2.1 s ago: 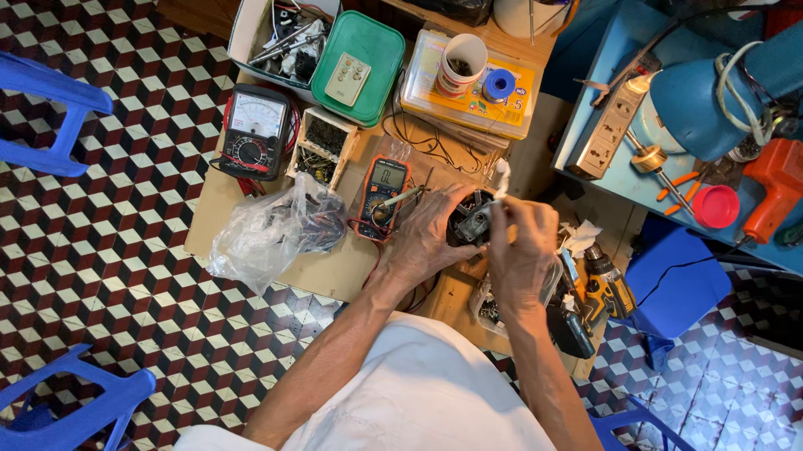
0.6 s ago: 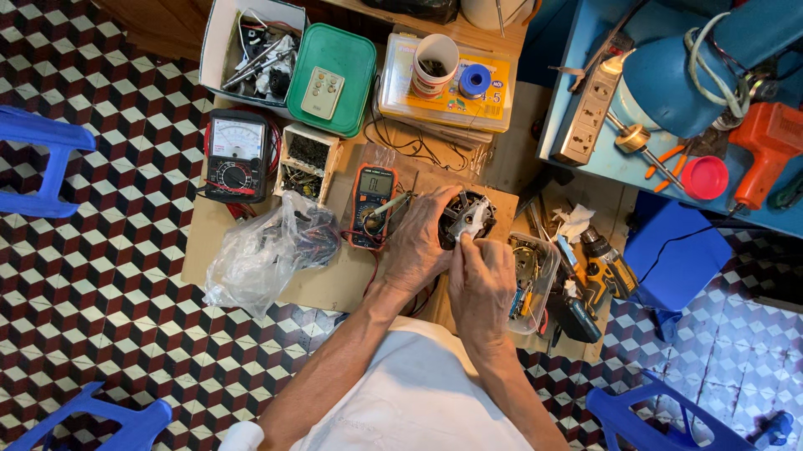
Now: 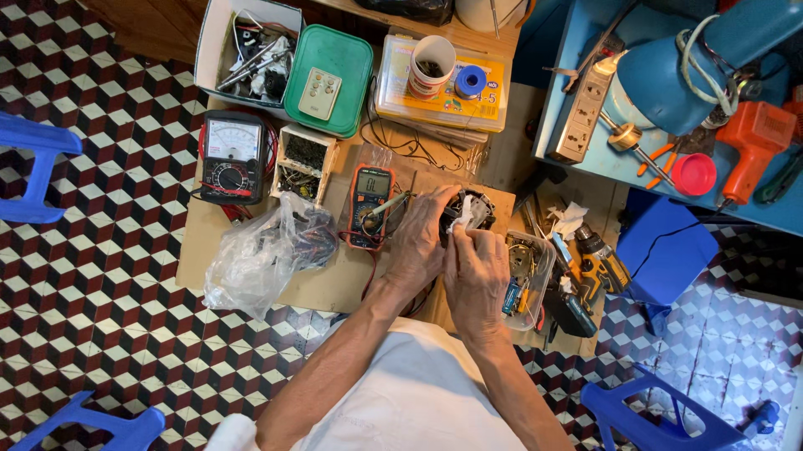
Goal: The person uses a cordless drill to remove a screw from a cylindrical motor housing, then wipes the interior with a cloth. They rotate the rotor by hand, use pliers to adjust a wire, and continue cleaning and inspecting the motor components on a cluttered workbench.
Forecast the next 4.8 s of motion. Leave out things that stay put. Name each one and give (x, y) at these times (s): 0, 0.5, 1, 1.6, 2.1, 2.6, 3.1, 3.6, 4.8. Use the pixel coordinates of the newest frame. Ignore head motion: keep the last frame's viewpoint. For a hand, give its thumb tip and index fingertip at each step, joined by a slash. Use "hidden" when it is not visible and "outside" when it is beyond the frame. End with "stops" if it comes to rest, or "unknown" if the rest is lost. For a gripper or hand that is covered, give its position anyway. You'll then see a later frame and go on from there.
small stained white cloth: (468, 213) (494, 196) (525, 239) (551, 264) (544, 272) (530, 303) (505, 234) (466, 235) (447, 225)
left hand: (459, 233)/(455, 187) (472, 250)/(452, 191) (488, 262)/(456, 185) (535, 259)/(543, 252) (537, 266)/(538, 263) (513, 322)/(525, 297) (471, 274)/(466, 201) (464, 257)/(473, 182) (466, 253)/(466, 186)
right hand: (451, 238)/(458, 223) (485, 225)/(493, 214) (542, 249)/(535, 237) (565, 273)/(553, 262) (560, 298)/(548, 286) (554, 316)/(532, 311) (507, 241)/(512, 232) (468, 242)/(475, 238) (447, 217)/(450, 208)

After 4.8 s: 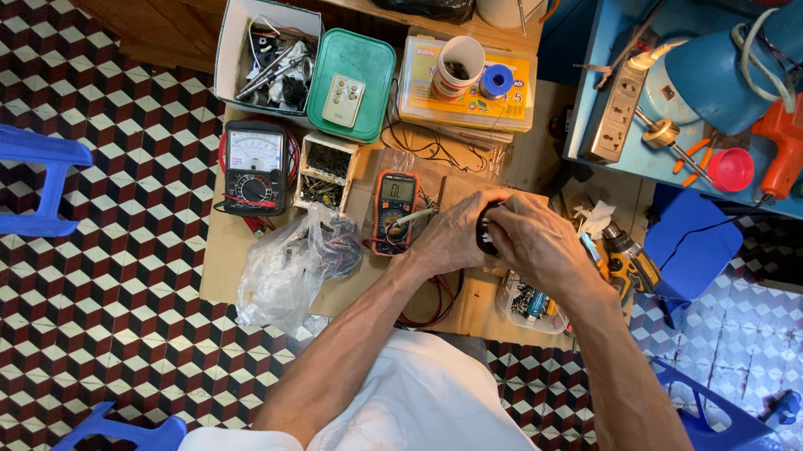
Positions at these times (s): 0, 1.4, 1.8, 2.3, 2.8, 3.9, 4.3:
small stained white cloth: (487, 236) (542, 238) (522, 214) (533, 253) (516, 260) (556, 297) (556, 300)
left hand: (505, 263)/(506, 195) (505, 265)/(503, 194) (506, 263)/(504, 194) (509, 265)/(500, 192) (521, 254)/(500, 185) (496, 259)/(517, 224) (496, 259)/(516, 224)
right hand: (488, 228)/(490, 217) (540, 239)/(545, 233) (538, 208)/(545, 202) (527, 263)/(536, 258) (514, 262)/(522, 260) (562, 304)/(562, 289) (562, 308)/(564, 292)

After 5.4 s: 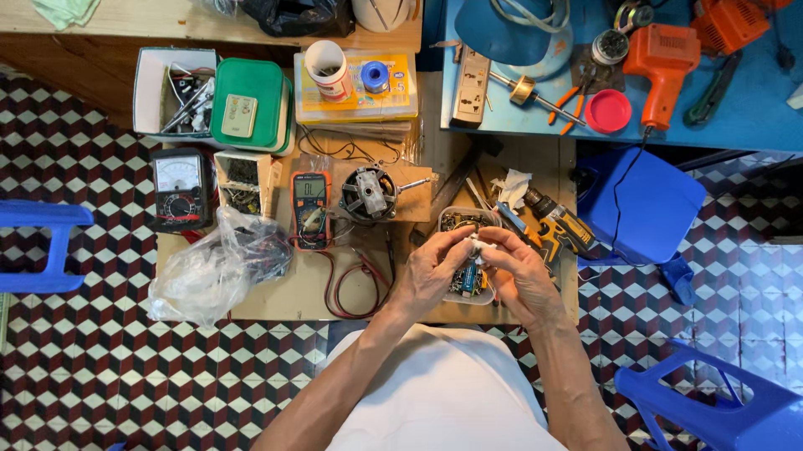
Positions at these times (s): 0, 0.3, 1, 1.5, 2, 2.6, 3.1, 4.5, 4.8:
small stained white cloth: (478, 247) (480, 243) (474, 253) (461, 251) (451, 250) (465, 254) (450, 262) (461, 193) (461, 193)
left hand: (466, 246)/(471, 231) (460, 240)/(472, 236) (452, 240)/(459, 243) (439, 235)/(443, 232) (434, 237)/(438, 233) (456, 256)/(460, 248) (441, 261)/(447, 252) (382, 228)/(369, 192) (389, 230)/(377, 195)
right hand: (491, 250)/(485, 232) (497, 245)/(488, 234) (495, 250)/(489, 230) (485, 255)/(481, 249) (470, 256)/(464, 252) (471, 251)/(469, 245) (453, 284)/(451, 255) (551, 249)/(558, 246) (526, 236)/(531, 233)

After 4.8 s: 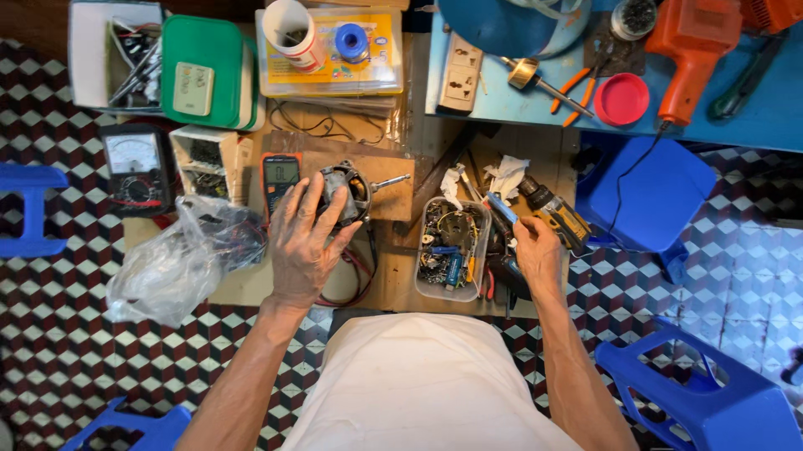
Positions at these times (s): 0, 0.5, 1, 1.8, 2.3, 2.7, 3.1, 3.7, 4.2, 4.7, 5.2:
cylindrical electric motor with shaft: (341, 193) (333, 189) (333, 189) (337, 191) (343, 149) (340, 166) (352, 192) (347, 192) stops
hammer with dark wooden handle: (449, 154) (449, 154) (459, 133) (498, 181) (490, 234) (426, 298) (358, 259) (312, 231) (317, 228) (325, 221) (302, 222)
left hand: (361, 226)/(345, 189) (229, 289)/(232, 271) (303, 246)/(232, 179) (342, 225)/(327, 148) (352, 190)/(333, 110) (347, 211)/(332, 135) (353, 230)/(341, 154) (347, 235)/(336, 155) (349, 235)/(332, 156) stops
right hand: (517, 221)/(523, 216) (438, 173)/(445, 166) (443, 137)/(473, 144) (512, 139)/(510, 146) (466, 247)/(470, 247) (412, 286)/(418, 288) (353, 271)/(382, 244) (314, 251)/(334, 211) (319, 247)/(333, 210) (324, 242)/(339, 208) (302, 242)/(315, 207)

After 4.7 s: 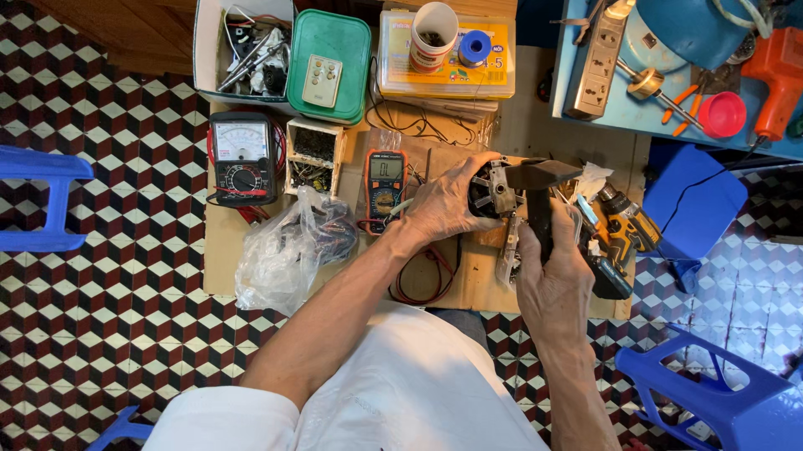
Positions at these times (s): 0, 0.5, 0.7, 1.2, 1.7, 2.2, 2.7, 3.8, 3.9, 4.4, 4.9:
cylindrical electric motor with shaft: (494, 189) (495, 190) (490, 191) (491, 192) (490, 189) (477, 187) (510, 197) (487, 192) (496, 190) (510, 192) (502, 175)
hammer with dark wooden handle: (540, 210) (538, 209) (522, 218) (525, 208) (573, 269) (600, 335) (628, 269) (568, 209) (588, 204) stops
left hand: (501, 228)/(495, 156) (503, 228)/(496, 154) (500, 227)/(495, 156) (496, 228)/(494, 156) (503, 235)/(496, 147) (488, 178)/(487, 154) (490, 183)/(477, 181) (504, 223)/(474, 158) (517, 223)/(477, 158) (469, 163)/(503, 171) (448, 169)/(483, 173)
right hand: (525, 230)/(542, 200) (522, 228)/(542, 197) (512, 239)/(529, 211) (516, 224)/(530, 196) (562, 287)/(583, 270) (593, 349)/(602, 352) (630, 288)/(647, 282) (592, 249)/(597, 236) (596, 256)/(600, 242) (570, 213)/(574, 187) (528, 192)/(542, 163)

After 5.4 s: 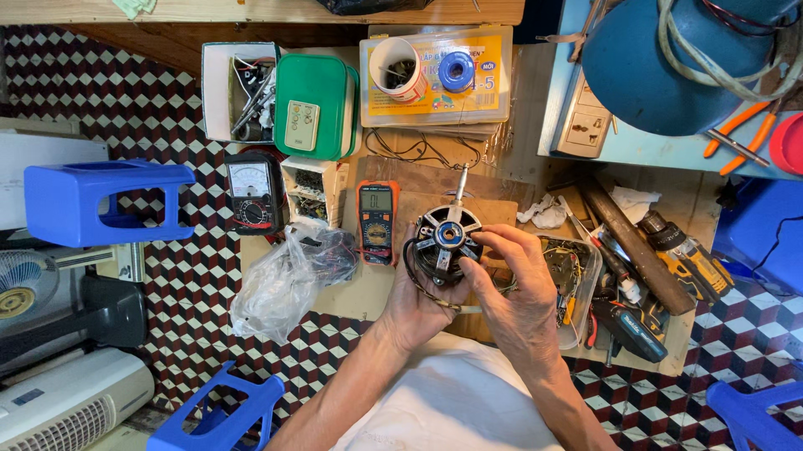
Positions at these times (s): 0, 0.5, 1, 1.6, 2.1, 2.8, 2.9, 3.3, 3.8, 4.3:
cylindrical electric motor with shaft: (444, 243) (447, 242) (458, 245) (504, 231) (478, 168) (455, 137) (455, 134) (441, 133) (434, 163) (453, 173)
left hand: (408, 228)/(454, 231) (412, 227)/(451, 231) (416, 221)/(461, 222) (454, 190)/(516, 209) (435, 134)/(483, 144) (422, 104)/(461, 117) (416, 106)/(454, 114) (397, 114)/(432, 110) (394, 143)/(443, 144) (402, 155)/(458, 146)
right hand: (465, 267)/(479, 236) (466, 264)/(480, 235) (491, 264)/(500, 238) (547, 266)/(559, 239) (506, 217)/(515, 189) (482, 195)/(483, 169) (481, 190)/(481, 164) (472, 176)/(469, 160) (520, 204)/(525, 174) (497, 255)/(510, 222)

